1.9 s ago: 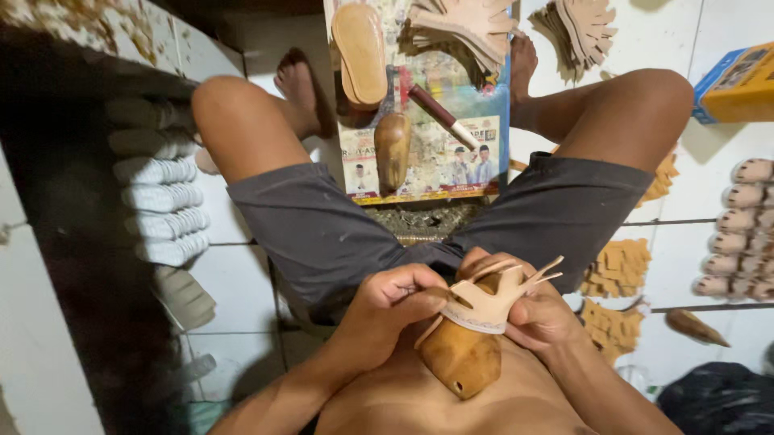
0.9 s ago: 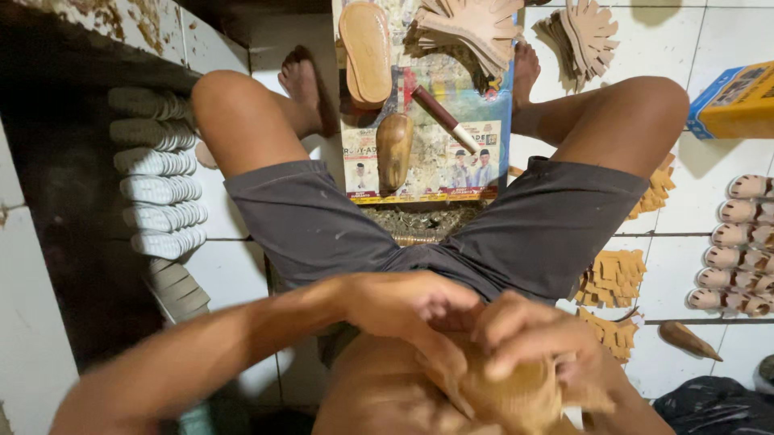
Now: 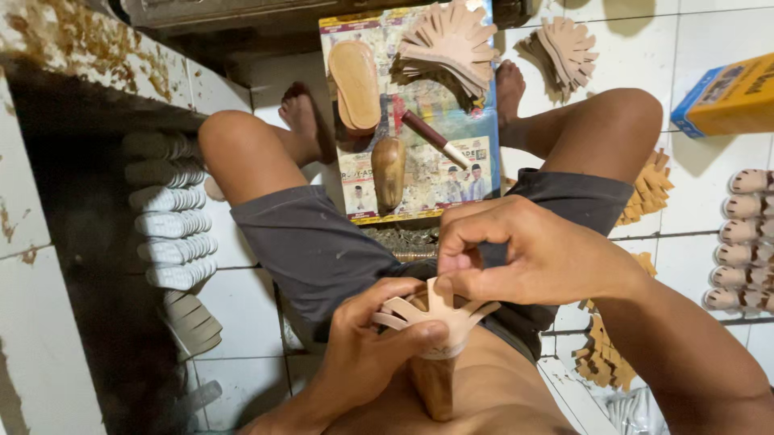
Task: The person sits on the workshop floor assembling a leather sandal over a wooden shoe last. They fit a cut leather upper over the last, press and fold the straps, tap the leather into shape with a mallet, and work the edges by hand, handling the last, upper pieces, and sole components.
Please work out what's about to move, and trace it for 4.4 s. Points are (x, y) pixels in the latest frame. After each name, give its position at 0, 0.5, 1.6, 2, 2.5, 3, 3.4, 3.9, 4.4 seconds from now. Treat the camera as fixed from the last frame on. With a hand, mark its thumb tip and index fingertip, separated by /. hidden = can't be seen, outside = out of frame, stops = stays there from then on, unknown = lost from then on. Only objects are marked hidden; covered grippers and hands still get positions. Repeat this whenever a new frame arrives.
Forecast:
wooden shoe last: (435, 360) (441, 369) (435, 375) (443, 384) (437, 370) (420, 370) (422, 376) (428, 367) (428, 367)
beige slotted leather toe upper: (439, 318) (447, 329) (443, 340) (452, 388) (442, 331) (409, 331) (410, 340) (427, 330) (429, 325)
left hand: (438, 330)/(428, 298) (450, 347)/(436, 297) (442, 362)/(428, 317) (445, 404)/(439, 363) (435, 353)/(429, 292) (396, 335)/(399, 303) (402, 348)/(404, 313) (421, 341)/(416, 301) (422, 335)/(423, 296)
right hand: (449, 290)/(464, 278) (452, 286)/(450, 297) (482, 306)/(455, 305) (483, 387)/(466, 355) (502, 296)/(453, 283) (448, 305)/(439, 299) (436, 307)/(430, 313) (467, 289)/(416, 262) (462, 287)/(458, 290)

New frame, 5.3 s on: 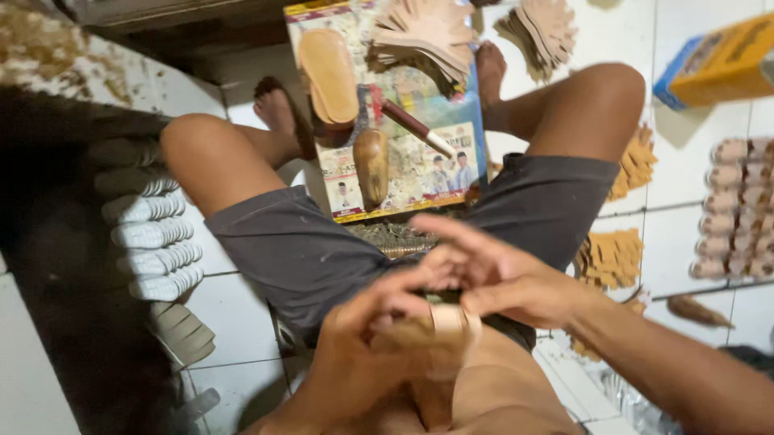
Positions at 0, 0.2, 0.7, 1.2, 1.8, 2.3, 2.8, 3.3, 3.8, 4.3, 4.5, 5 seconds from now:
wooden shoe last: (435, 375) (438, 359) (453, 371) (442, 366) (445, 384) (442, 364) (412, 289) (405, 187) (380, 188) (381, 190) (379, 191) hidden
beige slotted leather toe upper: (443, 335) (441, 308) (465, 332) (451, 325) (458, 357) (450, 327) (412, 249) (419, 171) (395, 174) (392, 182) (390, 182) hidden
tan leather heel strap: hidden hidden hidden hidden hidden hidden hidden hidden hidden (642, 153) (655, 178) (580, 150)
left hand: (441, 362)/(429, 297) (450, 326)/(416, 264) (442, 319)/(445, 305) (422, 318)/(438, 301) (437, 342)/(446, 314) (426, 360)/(419, 313) (405, 298)/(398, 209) (427, 204)/(404, 150) (393, 199)/(387, 153) (391, 191)/(388, 150) (391, 191)/(387, 155) (470, 164)/(491, 149)
right hand: (464, 307)/(415, 232) (470, 316)/(455, 255) (498, 347)/(473, 290) (473, 340)/(456, 289) (481, 390)/(490, 248) (462, 353)/(472, 228) (435, 261)/(448, 185) (580, 190)/(589, 172) (632, 137)/(646, 137) (647, 123)/(651, 130) (679, 144)/(668, 156) (634, 167)/(633, 162)

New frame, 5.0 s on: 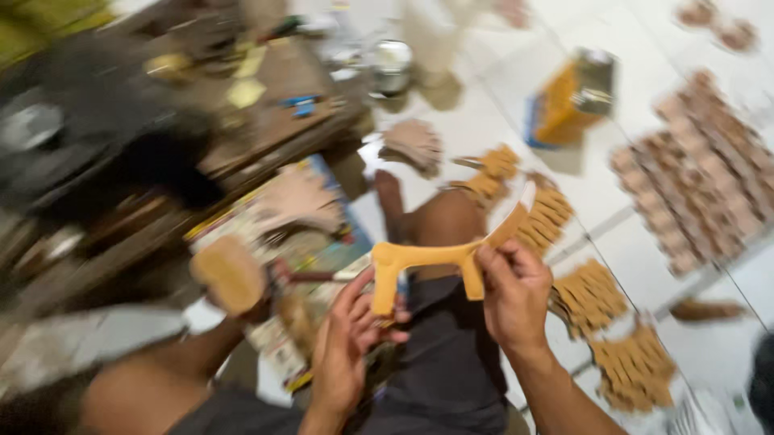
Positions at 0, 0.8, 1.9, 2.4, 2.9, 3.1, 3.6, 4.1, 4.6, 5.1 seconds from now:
wooden shoe last: hidden hidden (302, 347) (339, 314) (283, 303) (285, 318) (268, 347) (280, 338) (269, 368) (267, 370)
beige slotted leather toe upper: hidden hidden (309, 321) (353, 293) (248, 298) (247, 317) (230, 350) (238, 345) (229, 373) (225, 378)
tan leather heel strap: (435, 256) (314, 350) (336, 335) (369, 294) (315, 324) (313, 326) (298, 340) (299, 331) (292, 352) (286, 351)
left hand: (345, 312)/(368, 283) (286, 374)/(282, 340) (346, 360)/(323, 332) (363, 313)/(327, 278) (262, 315)/(262, 284) (292, 353)/(268, 299) (289, 380)/(261, 321) (253, 362)/(256, 321) (279, 394)/(254, 348) (263, 387)/(246, 348)
right hand: (487, 250)/(486, 245) (366, 360)/(350, 304) (349, 345)/(343, 334) (392, 319)/(394, 312) (348, 351)/(339, 339) (335, 356)/(328, 312) (324, 382)/(308, 342) (321, 353)/(314, 311) (312, 400)/(301, 359) (304, 398)/(292, 350)

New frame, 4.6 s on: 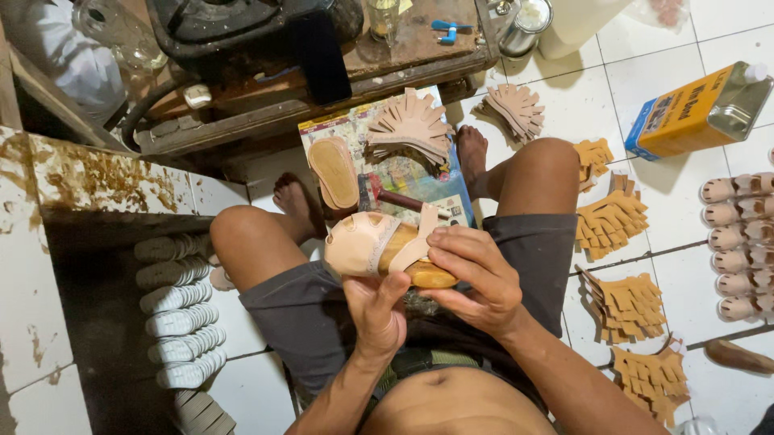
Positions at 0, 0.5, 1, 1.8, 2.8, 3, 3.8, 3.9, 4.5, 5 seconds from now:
wooden shoe last: (393, 251) (388, 254) (392, 246) (386, 259) (418, 189) (382, 208) (338, 254) (338, 253) (323, 262) (340, 271)
beige slotted leather toe upper: (359, 244) (354, 247) (358, 241) (353, 253) (414, 159) (414, 185) (363, 256) (363, 255) hidden hidden
tan leather heel strap: (418, 244) (411, 242) (411, 236) (406, 250) (428, 219) (374, 224) (319, 256) (319, 255) (314, 255) (333, 268)
left hand: (402, 274)/(377, 233) (389, 264)/(370, 230) (383, 262)/(374, 227) (390, 278)/(372, 241) (423, 233)/(401, 226) (374, 248)/(358, 231) (316, 255)/(310, 247) (316, 256)/(310, 248) (321, 264)/(315, 254) (333, 296)/(314, 272)
right hand: (423, 291)/(435, 249) (413, 288)/(423, 241) (422, 275)/(428, 235) (412, 292)/(419, 249) (459, 213)/(451, 208) (417, 243)/(428, 216) (314, 223)/(317, 227) (316, 222)/(312, 226) (315, 249)/(327, 238) (340, 297)/(334, 246)

